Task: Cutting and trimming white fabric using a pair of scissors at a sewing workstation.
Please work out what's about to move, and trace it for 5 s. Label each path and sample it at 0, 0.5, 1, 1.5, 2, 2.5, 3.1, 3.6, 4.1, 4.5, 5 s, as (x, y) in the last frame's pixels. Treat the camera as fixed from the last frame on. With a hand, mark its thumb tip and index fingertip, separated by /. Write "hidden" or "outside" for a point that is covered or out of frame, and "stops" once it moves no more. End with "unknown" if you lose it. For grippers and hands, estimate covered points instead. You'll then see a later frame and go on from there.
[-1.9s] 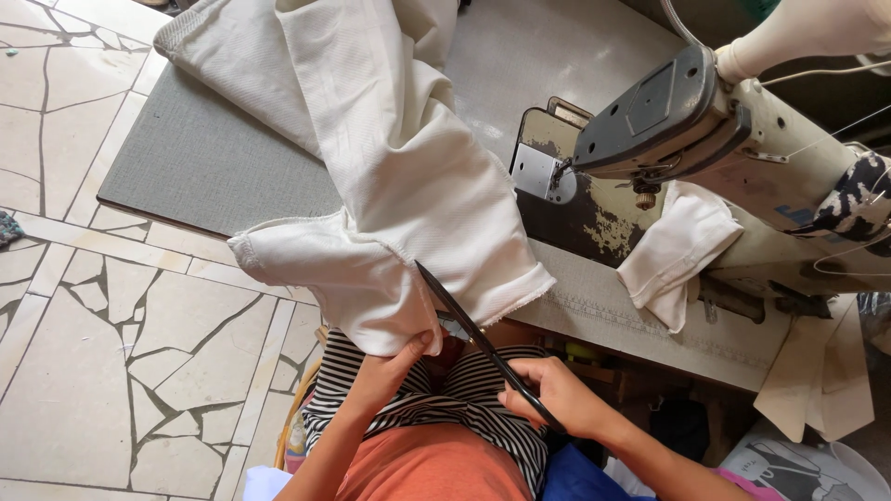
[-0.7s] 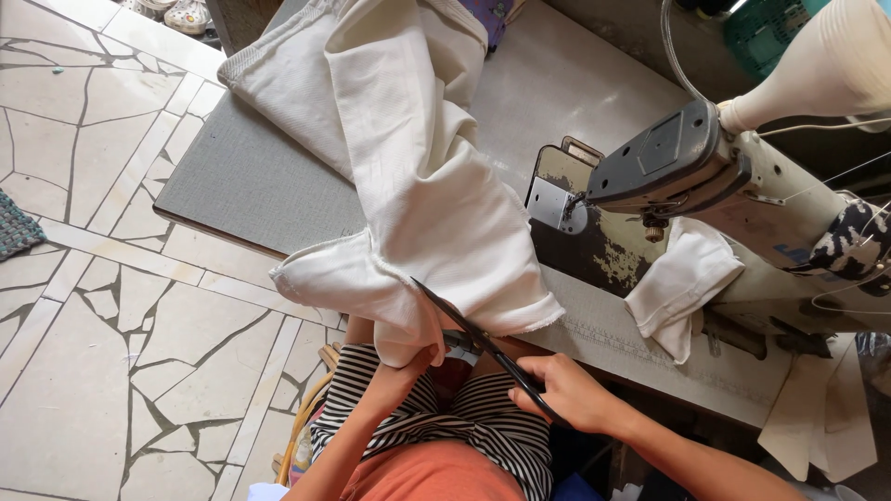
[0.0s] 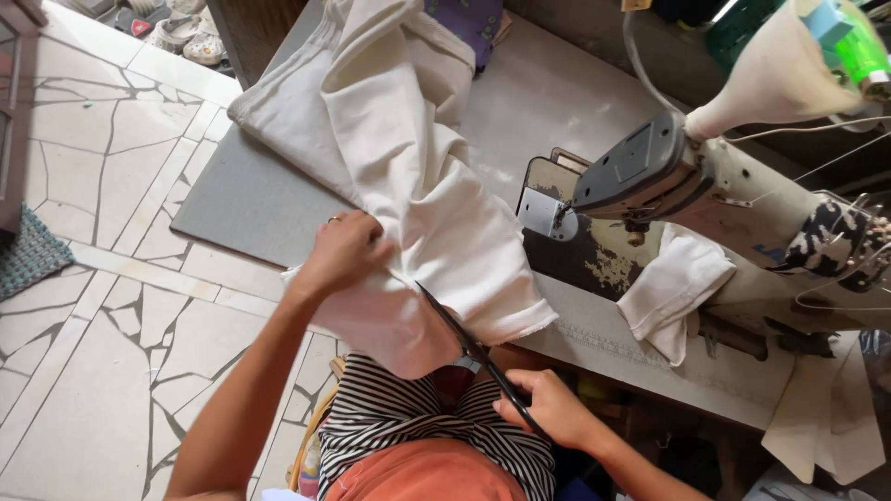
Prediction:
black tailor scissors: (473, 348) (454, 347) (466, 332) (468, 335) (470, 337) (469, 332) (472, 330) (467, 338) (459, 347) (454, 354) (458, 347)
large white garment: (404, 167) (403, 167) (408, 167) (399, 167) (395, 167) (396, 164) (392, 167) (389, 174) (391, 177) (391, 179) (385, 181)
small white hemmed fabric piece: (379, 317) (376, 291) (389, 295) (384, 295) (377, 299) (376, 306) (378, 308) (385, 321) (382, 321) (383, 323) (385, 331)
left hand: (390, 238)/(375, 248) (367, 205)/(390, 205) (368, 233)/(390, 177) (367, 238)/(381, 180) (367, 243)/(379, 185) (372, 261)/(386, 201) (374, 269)/(385, 207) (385, 291)/(392, 228) (358, 265)/(364, 244) (353, 272)/(369, 254) (365, 289)/(384, 259)
right hand: (495, 405)/(514, 411) (456, 400)/(480, 410) (470, 384)/(495, 391) (482, 386)/(506, 391) (494, 385)/(513, 394) (484, 384)/(496, 381) (497, 374)/(511, 379) (492, 381)/(501, 383) (485, 389)/(483, 383) (473, 400)/(484, 401) (485, 394)/(490, 392)

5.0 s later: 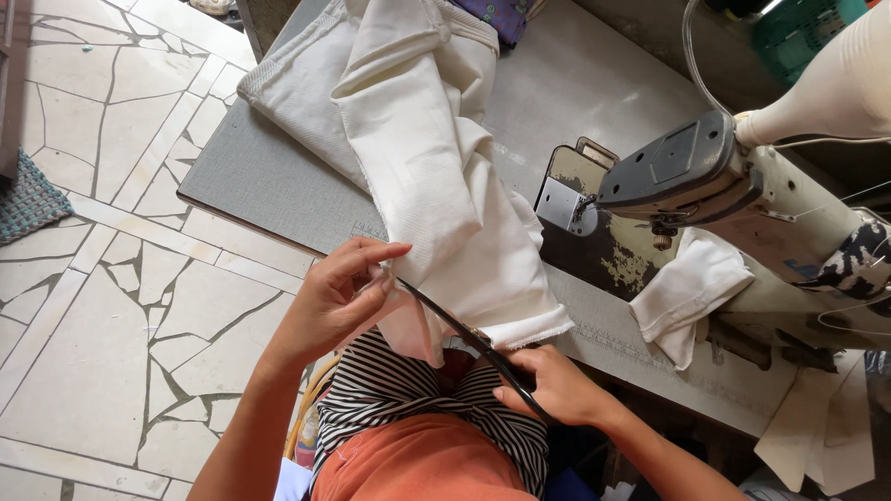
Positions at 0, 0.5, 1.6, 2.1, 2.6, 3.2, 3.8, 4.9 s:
black tailor scissors: (472, 341) (470, 348) (464, 358) (457, 338) (454, 345) (450, 337) (556, 410) (668, 363)
small white hemmed fabric piece: (404, 323) (407, 327) (396, 328) (396, 332) (395, 333) (401, 339) (392, 359) (683, 324)
left hand: (387, 279)/(410, 249) (392, 282)/(411, 247) (390, 289)/(407, 247) (392, 294)/(377, 210) (399, 300)/(372, 199) (411, 314)/(393, 214) (412, 390)/(406, 386) outside/(865, 489)
right hand: (496, 390)/(500, 388) (488, 397)/(491, 392) (470, 411)/(493, 408) (471, 389)/(496, 391) (461, 406)/(474, 392) (467, 393)/(480, 393) (573, 456)/(603, 465) (653, 405)/(671, 431)

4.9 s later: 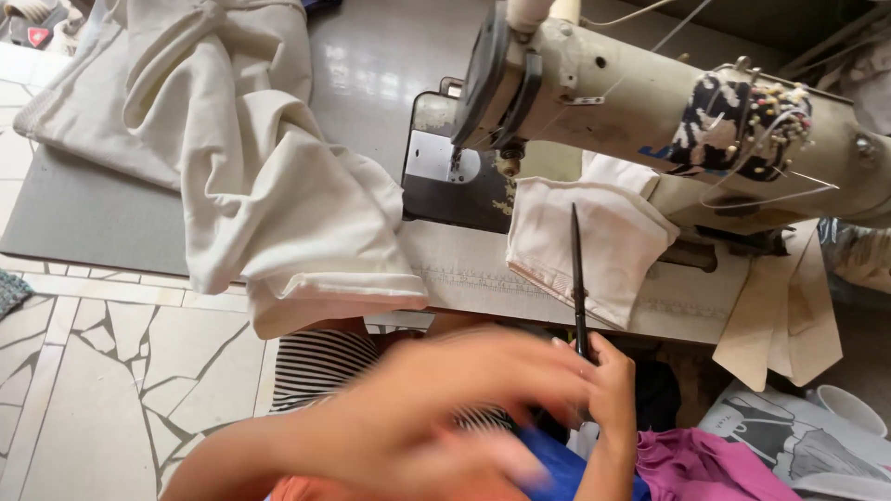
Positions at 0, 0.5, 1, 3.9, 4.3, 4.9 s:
black tailor scissors: (579, 295) (578, 298) (569, 284) (561, 245) stops
large white garment: (237, 153) (237, 153) (237, 153) (216, 215) (323, 333) (256, 393)
right hand: (557, 345)/(577, 367) (554, 342)/(564, 357) (545, 328)/(554, 343) (574, 248)/(571, 237) (441, 342)/(425, 327) outside

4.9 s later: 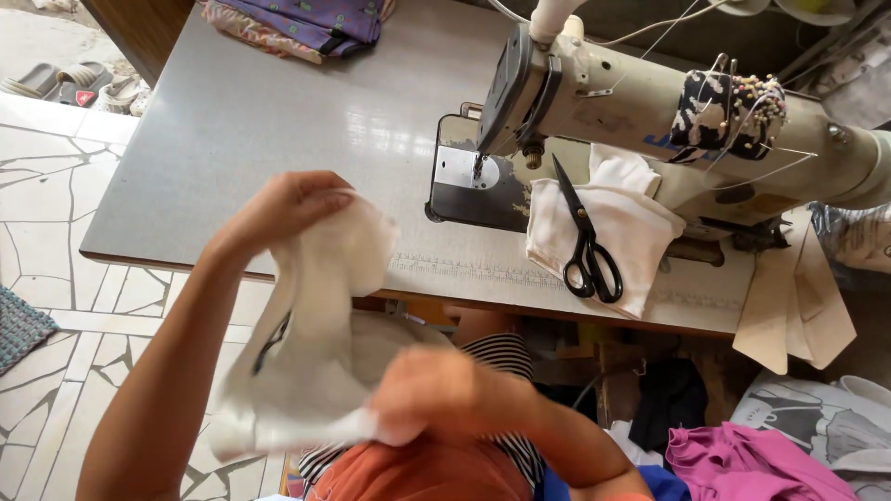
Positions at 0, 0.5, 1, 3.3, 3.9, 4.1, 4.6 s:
large white garment: (313, 355) (355, 336) (373, 346) outside outside (101, 384) (247, 229)
left hand: (344, 201)/(348, 207) (367, 248)/(368, 238) (344, 328)/(336, 304) outside (275, 424)/(293, 415) (399, 402)/(404, 395) outside
right hand: (400, 410)/(371, 408) (379, 299)/(381, 290) (376, 293)/(377, 281) outside/(178, 489) (327, 287)/(328, 284) (439, 292)/(442, 290) (438, 181)/(438, 172)

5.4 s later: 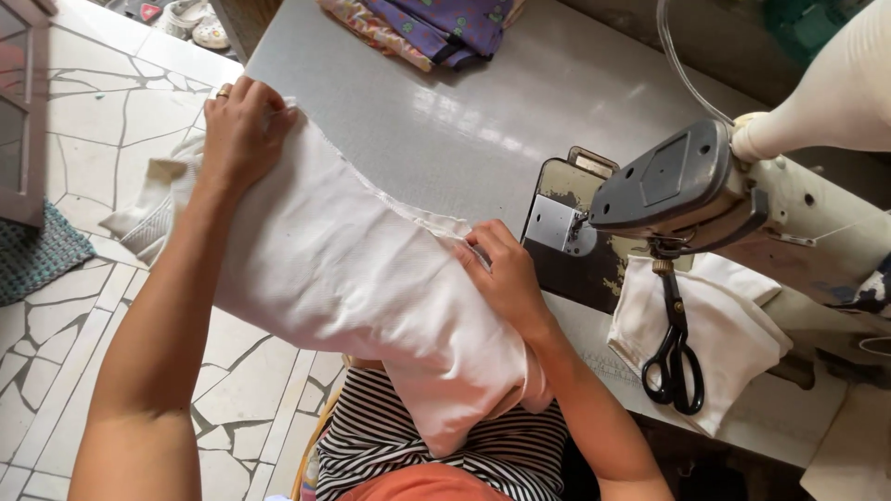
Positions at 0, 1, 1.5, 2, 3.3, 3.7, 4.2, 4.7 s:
large white garment: (348, 271) (318, 322) outside (319, 215) (367, 221) (393, 235) (382, 234) (366, 235)
left hand: (292, 113)/(277, 111) outside unknown
right hand: (457, 248)/(464, 247) (493, 376)/(514, 336) outside (414, 130)/(425, 133) outside (553, 385)/(576, 388) (555, 366)/(573, 354) (566, 379)/(576, 363)

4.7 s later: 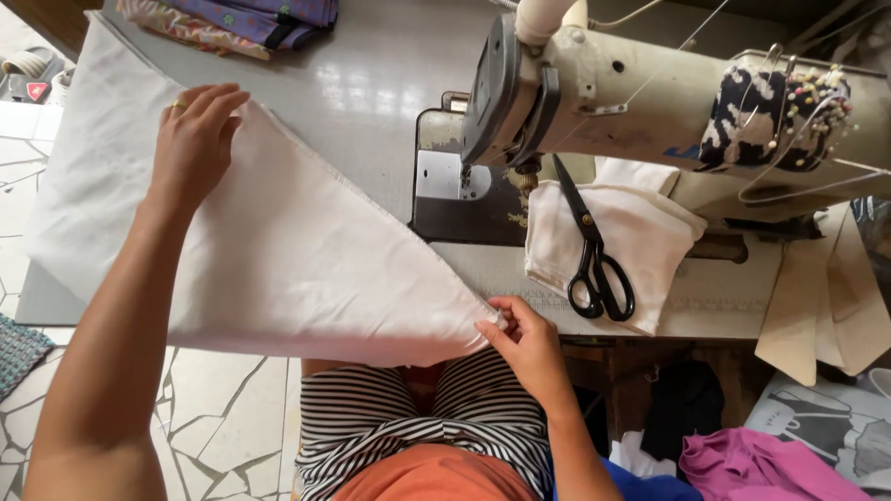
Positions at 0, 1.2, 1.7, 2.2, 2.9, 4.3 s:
black tailor scissors: (589, 230) (589, 230) (589, 230) (589, 230) (588, 228) (568, 367)
large white garment: (258, 244) (291, 241) (308, 224) (308, 227) (320, 242) (320, 242)
left hand: (236, 122)/(246, 101) (179, 60)/(194, 40) (255, 82)/(262, 70) (225, 139)/(195, 103) (218, 138)/(224, 121) (470, 291)/(483, 260)
right hand: (480, 326)/(489, 307) (481, 331)/(491, 321) (488, 284)/(500, 291) (489, 287)/(501, 291) (573, 288)/(585, 277) (580, 419)/(584, 422)

